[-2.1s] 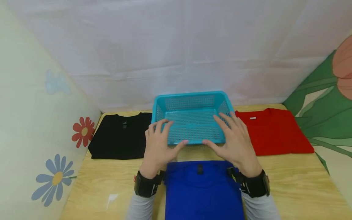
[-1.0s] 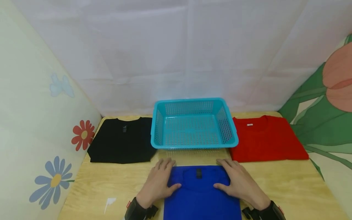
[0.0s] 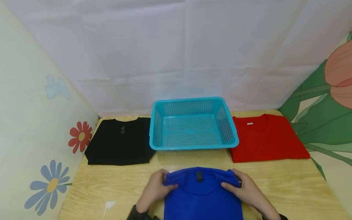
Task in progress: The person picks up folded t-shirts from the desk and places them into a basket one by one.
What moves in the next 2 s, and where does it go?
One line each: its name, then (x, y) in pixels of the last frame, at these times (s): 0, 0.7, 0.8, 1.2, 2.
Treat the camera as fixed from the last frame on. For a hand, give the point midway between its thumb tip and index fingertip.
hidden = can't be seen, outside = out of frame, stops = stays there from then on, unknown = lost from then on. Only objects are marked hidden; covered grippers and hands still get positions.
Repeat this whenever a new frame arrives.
blue folded t-shirt: (202, 198) (201, 193) (201, 194) (201, 192) (196, 154)
left hand: (181, 184) (182, 182) (183, 182) (181, 178) (170, 134)
right hand: (231, 179) (231, 178) (232, 180) (229, 184) (229, 132)

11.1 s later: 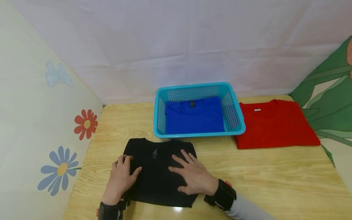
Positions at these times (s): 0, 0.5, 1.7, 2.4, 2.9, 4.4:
black folded t-shirt: (158, 172) (178, 173) (199, 176) (201, 176) (201, 177) (203, 160)
left hand: (143, 163) (155, 156) (178, 157) (178, 158) (183, 157) (171, 134)
right hand: (180, 180) (204, 180) (227, 166) (236, 158) (233, 161) (245, 135)

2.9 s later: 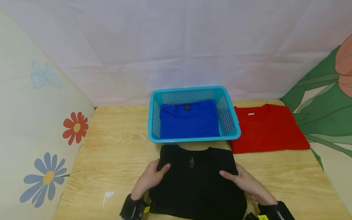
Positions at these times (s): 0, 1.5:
black folded t-shirt: (197, 182) (200, 165)
left hand: (178, 162) (167, 138)
right hand: (229, 165) (240, 139)

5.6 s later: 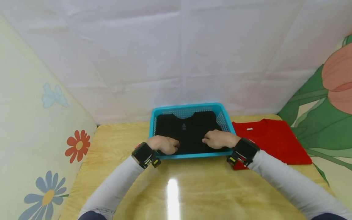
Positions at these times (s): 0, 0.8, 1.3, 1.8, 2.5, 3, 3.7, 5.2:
red folded t-shirt: (271, 142) (271, 142) (271, 142) (271, 142) (268, 143) (270, 146) (274, 157) (280, 189)
left hand: (186, 149) (188, 149) (200, 155) (224, 180) (259, 183) (258, 180) (262, 190) (267, 200)
right hand: (210, 142) (212, 147) (216, 151) (241, 167) (264, 151) (265, 155) (270, 167) (280, 199)

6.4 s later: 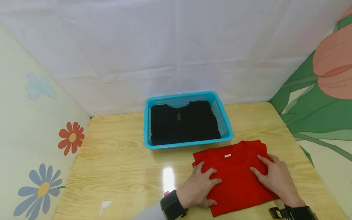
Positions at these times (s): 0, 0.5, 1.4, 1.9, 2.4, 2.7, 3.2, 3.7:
red folded t-shirt: (237, 177) (225, 179) (199, 182) (193, 181) stops
left hand: (227, 193) (217, 192) (195, 184) (187, 185) (174, 174) (166, 169) (171, 172) (167, 171)
right hand: (263, 163) (251, 169) (225, 174) (217, 172) (224, 166) (220, 166) (217, 171) (223, 171)

